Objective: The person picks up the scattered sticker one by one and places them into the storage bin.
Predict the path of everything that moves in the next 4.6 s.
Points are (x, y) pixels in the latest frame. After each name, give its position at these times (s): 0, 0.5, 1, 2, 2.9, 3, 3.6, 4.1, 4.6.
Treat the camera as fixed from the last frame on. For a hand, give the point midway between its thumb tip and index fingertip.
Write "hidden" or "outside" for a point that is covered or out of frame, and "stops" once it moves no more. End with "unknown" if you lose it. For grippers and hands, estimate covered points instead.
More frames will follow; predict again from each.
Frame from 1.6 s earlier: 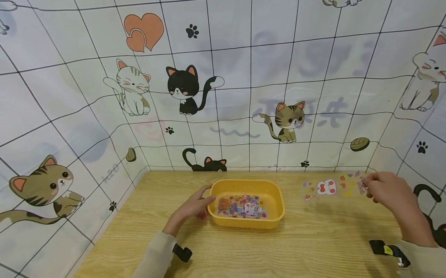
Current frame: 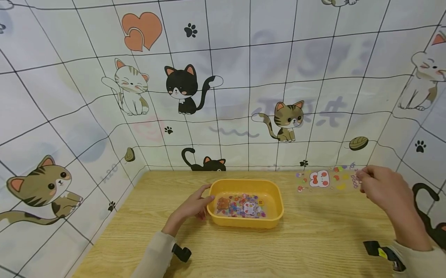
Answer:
clear sticker sheet with a white and red bunny: (327, 178) (325, 178) (323, 176) (315, 176) (303, 175) (300, 174) (292, 176) (280, 176) (275, 176)
right hand: (363, 174) (360, 172) (358, 170) (348, 170) (334, 170) (332, 169) (321, 170) (306, 169) (292, 166)

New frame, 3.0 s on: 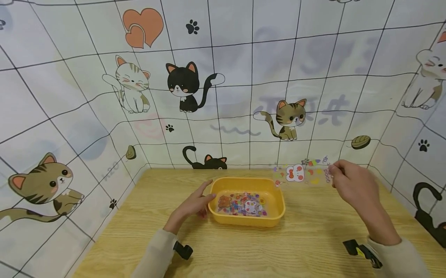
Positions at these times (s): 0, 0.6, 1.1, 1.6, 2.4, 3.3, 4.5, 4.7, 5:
clear sticker sheet with a white and red bunny: (302, 173) (294, 175) (282, 175) (277, 175) (259, 177) (233, 182) (241, 198) stops
right hand: (334, 169) (323, 169) (308, 168) (295, 165) (270, 164) (242, 168) (250, 181) (250, 180) (253, 180)

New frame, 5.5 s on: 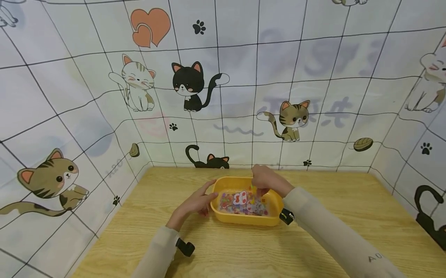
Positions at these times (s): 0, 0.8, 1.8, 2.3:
right hand: (257, 181) (260, 186) (261, 188) (265, 188)

